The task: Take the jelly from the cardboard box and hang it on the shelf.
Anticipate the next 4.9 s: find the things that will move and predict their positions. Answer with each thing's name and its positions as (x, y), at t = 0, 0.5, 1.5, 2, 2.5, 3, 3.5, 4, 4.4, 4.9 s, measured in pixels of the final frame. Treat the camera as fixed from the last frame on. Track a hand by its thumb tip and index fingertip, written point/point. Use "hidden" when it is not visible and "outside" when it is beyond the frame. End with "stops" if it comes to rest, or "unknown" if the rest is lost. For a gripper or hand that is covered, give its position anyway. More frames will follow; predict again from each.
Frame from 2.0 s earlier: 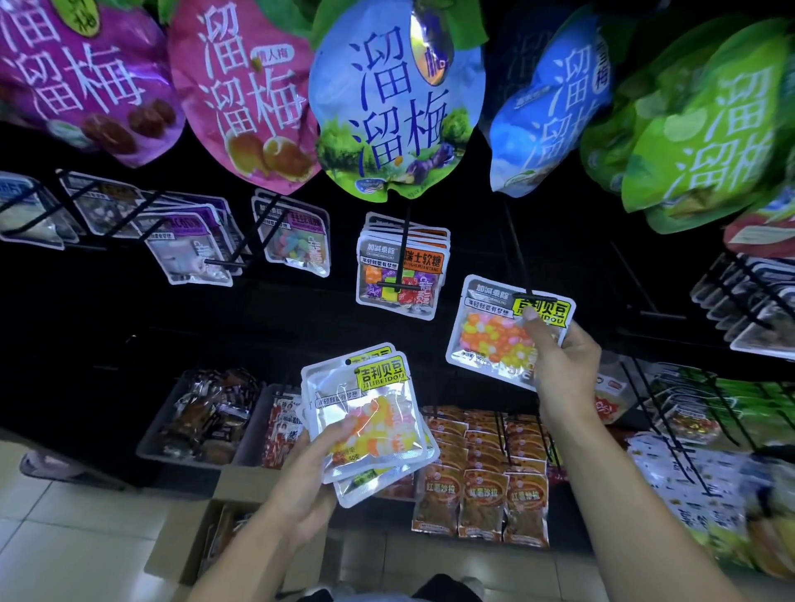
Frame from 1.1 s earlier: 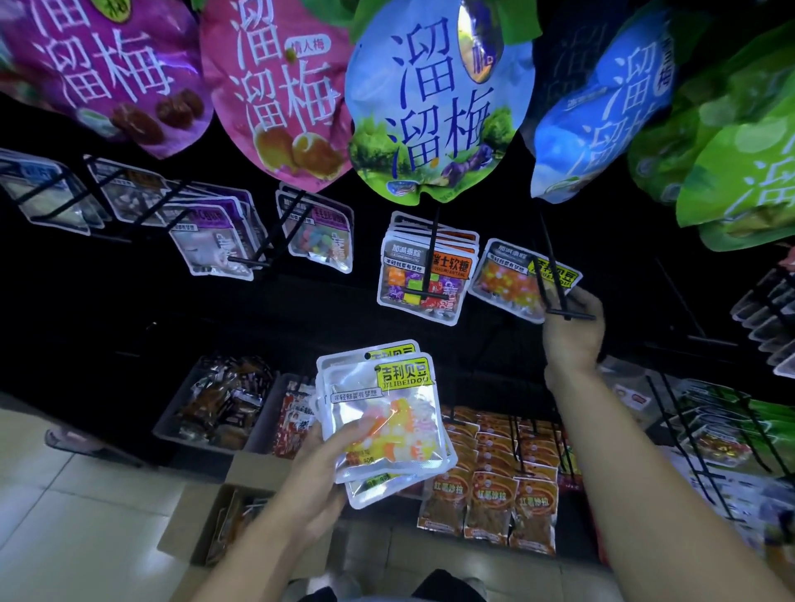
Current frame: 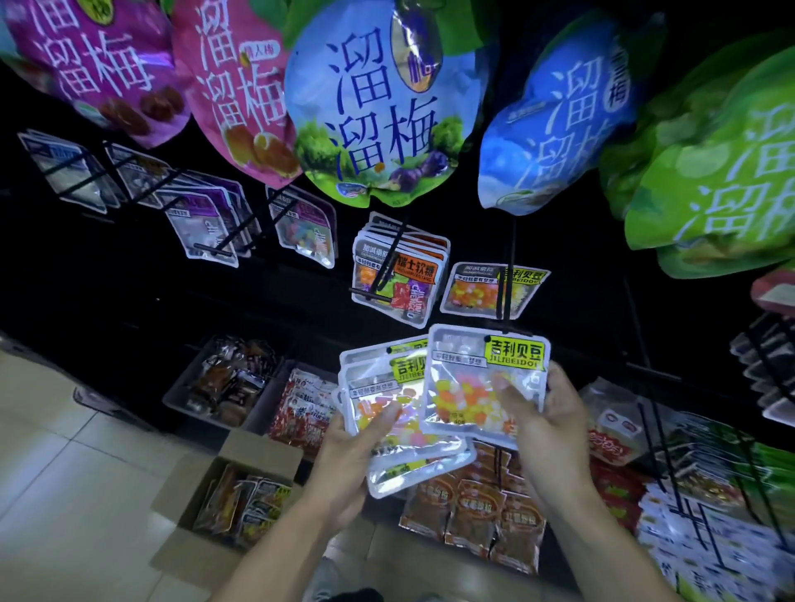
jelly bean packet with yellow label: (484, 386) (483, 359) (479, 309) (479, 309) (479, 309) hidden hidden hidden hidden hidden
jelly bean packet with yellow label: (391, 403) (378, 418) (415, 412) (465, 413) (485, 359) (487, 314) (486, 299) (486, 299) (486, 299) hidden
jelly bean packet with yellow label: hidden hidden hidden (388, 396) (380, 410) (377, 410) (379, 410) (453, 382) (495, 361) (497, 321)
cube candy packet with orange label: hidden hidden hidden hidden hidden hidden hidden (402, 452) (379, 444) (386, 439)
left hand: (402, 417)/(392, 391) (383, 422)/(360, 391) (422, 421)/(406, 392) (408, 412)/(395, 392) (383, 408)/(359, 393) (377, 419)/(362, 397) (382, 424)/(365, 398) (408, 434)/(381, 405) (382, 437)/(361, 413) (383, 431)/(367, 402)
right hand: (492, 379)/(501, 357) (519, 338)/(519, 332) (436, 404)/(470, 390) (501, 399)/(504, 384) (532, 333)/(528, 351) (530, 296)/(523, 308) (427, 375)/(442, 387) (475, 377)/(482, 375) (528, 340)/(515, 354) (529, 297)/(525, 309)

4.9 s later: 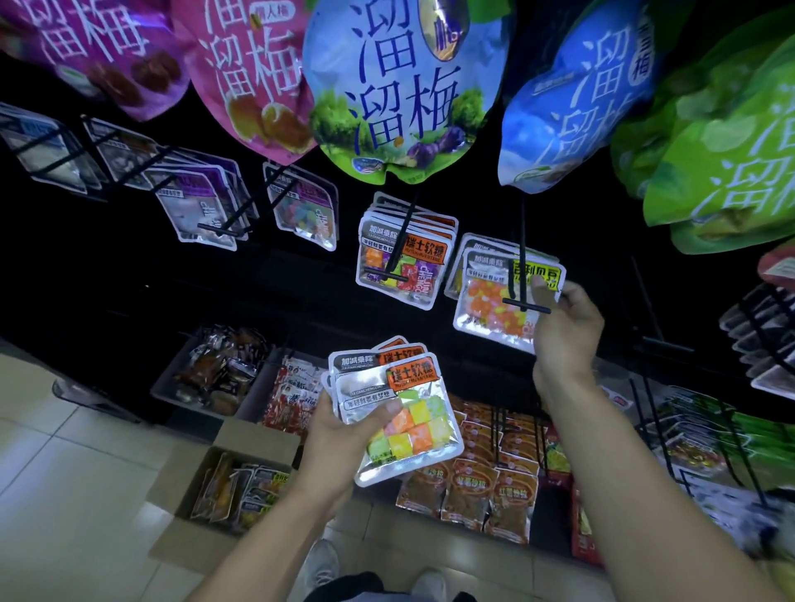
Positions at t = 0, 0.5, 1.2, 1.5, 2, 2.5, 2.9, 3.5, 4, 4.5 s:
jelly bean packet with yellow label: (507, 300) (503, 282) stops
cube candy packet with orange label: (399, 420) (403, 416) (416, 358) (390, 298) (387, 310) (382, 302) (387, 313) (388, 305) (388, 266) (388, 266)
cube candy packet with orange label: hidden hidden (322, 388) (304, 388) (294, 380) (264, 378) (261, 383) (253, 388) (263, 375) (338, 358)
left hand: (397, 412)/(378, 384) (402, 408)/(382, 378) (319, 379)/(315, 367) (296, 378)/(292, 370) (285, 370)/(285, 360) (254, 369)/(259, 358) (251, 374)/(254, 362) (242, 379)/(244, 364) (252, 368)/(257, 355) (291, 370)/(292, 359)
right hand: (539, 276)/(535, 288) (480, 341)/(501, 340) (434, 342)/(430, 327) (404, 281)/(411, 269) (408, 285)/(415, 297) (392, 278)/(409, 268) (406, 283)/(414, 284) (413, 279)/(408, 283) (430, 273)/(450, 278) (351, 344)/(370, 344)

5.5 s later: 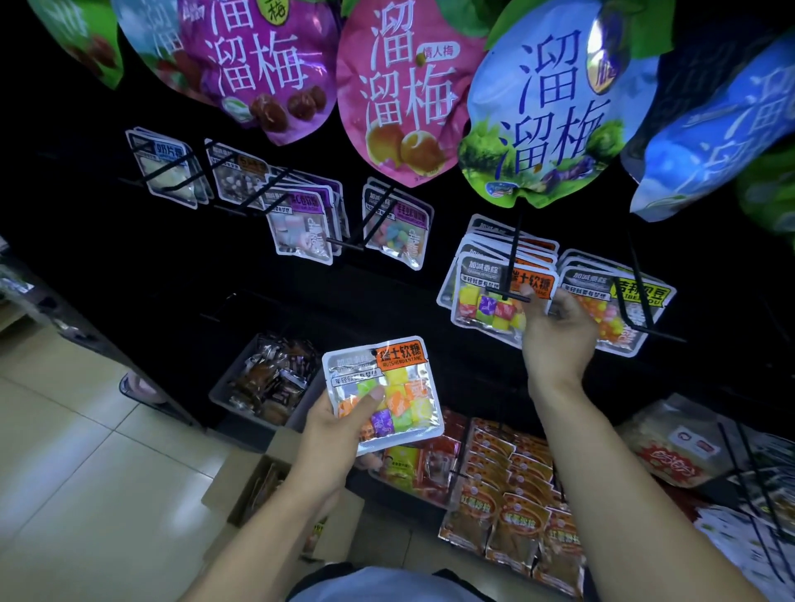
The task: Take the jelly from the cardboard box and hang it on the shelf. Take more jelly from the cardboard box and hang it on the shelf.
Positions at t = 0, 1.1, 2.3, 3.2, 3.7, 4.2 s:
cube candy packet with orange label: (499, 300) (505, 270) hidden hidden hidden hidden
cube candy packet with orange label: (383, 395) (500, 331) (502, 301) (487, 300) stops
left hand: (381, 391)/(381, 384) (480, 372)/(459, 324) (496, 308)/(480, 256) (310, 576)/(285, 542) outside/(215, 584) (280, 543)/(265, 514)
right hand: (527, 285)/(528, 289) (519, 310)/(523, 307) (497, 290)/(507, 278) (349, 502)/(351, 482) (270, 550)/(274, 539) (294, 530)/(302, 488)

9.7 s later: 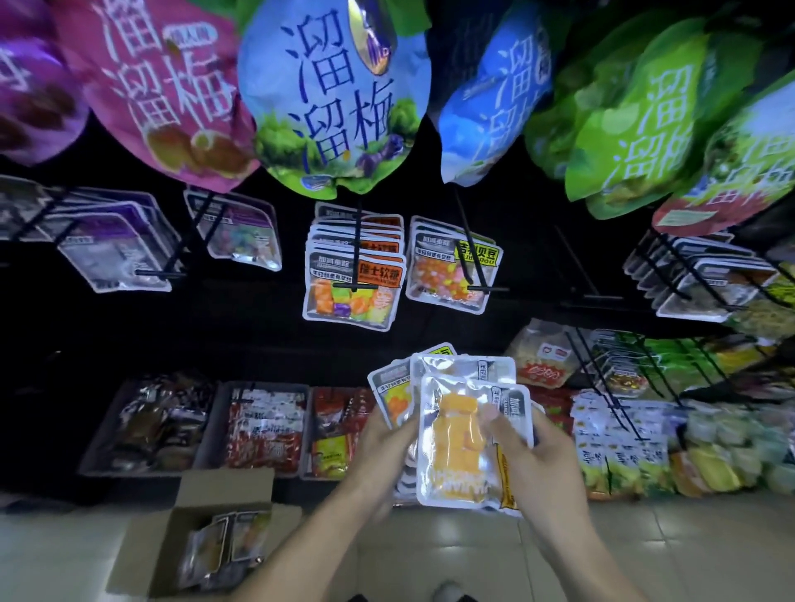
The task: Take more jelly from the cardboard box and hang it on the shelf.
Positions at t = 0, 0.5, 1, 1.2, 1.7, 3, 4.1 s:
mango candy packet: (472, 444) (566, 431) (625, 379) (611, 369) (582, 321) (533, 261) (558, 245)
mango candy packet: (462, 369) (550, 365) (515, 407) (498, 405) (481, 406) (480, 391) (616, 331)
mango candy packet: hidden hidden (521, 441) (503, 432) (496, 426) (506, 421) (501, 435)
jelly bean packet with yellow label: (396, 389) (460, 397) hidden hidden hidden hidden (446, 398)
stack of candy packets: (405, 474) (494, 466) (525, 471) (510, 466) (485, 472) (479, 470) (485, 495)
left hand: (448, 406)/(425, 386) (524, 406)/(482, 386) (507, 420)/(482, 413) (486, 423)/(469, 416) (479, 412)/(431, 407) (463, 412)/(440, 390) (490, 434)/(451, 405)
right hand: (487, 407)/(477, 418) (582, 385)/(560, 399) (625, 377)/(604, 365) (619, 365)/(605, 358) (588, 300)/(584, 306) (559, 262)/(565, 256) (600, 302)/(587, 292)

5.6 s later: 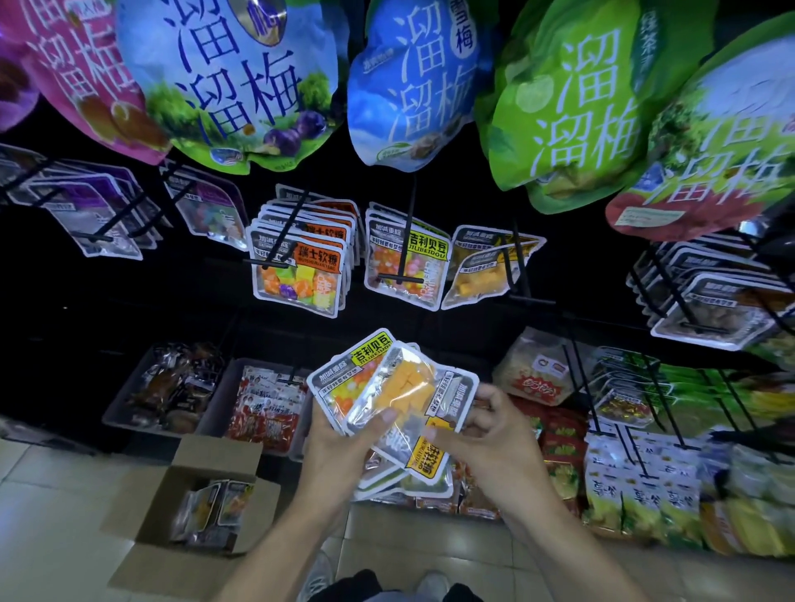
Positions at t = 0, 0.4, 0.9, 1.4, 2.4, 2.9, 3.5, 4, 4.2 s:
mango candy packet: (414, 411) (467, 371) (506, 323) (502, 320) (494, 279) stops
jelly bean packet with yellow label: (352, 380) (369, 386) (380, 381) (376, 380) (378, 377) (403, 358) (396, 319) (408, 320) (406, 313)
stack of candy packets: (397, 478) (404, 452) (411, 444) (407, 436) (401, 447) (365, 426) (299, 402) stops
left hand: (398, 418)/(365, 384) (395, 418)/(370, 386) (401, 417)/(375, 382) (400, 418)/(372, 382) (398, 429)/(374, 388) (372, 432)/(334, 361) (301, 412)/(270, 342) (302, 417)/(274, 351) (305, 419)/(278, 360)
right hand: (422, 430)/(449, 394) (497, 369)/(486, 347) (533, 301)/(532, 288) (533, 298)/(524, 286) (402, 381)/(427, 378) (441, 363)/(447, 351) (430, 337)/(425, 333) (440, 340)/(437, 335) (440, 335)/(437, 325)

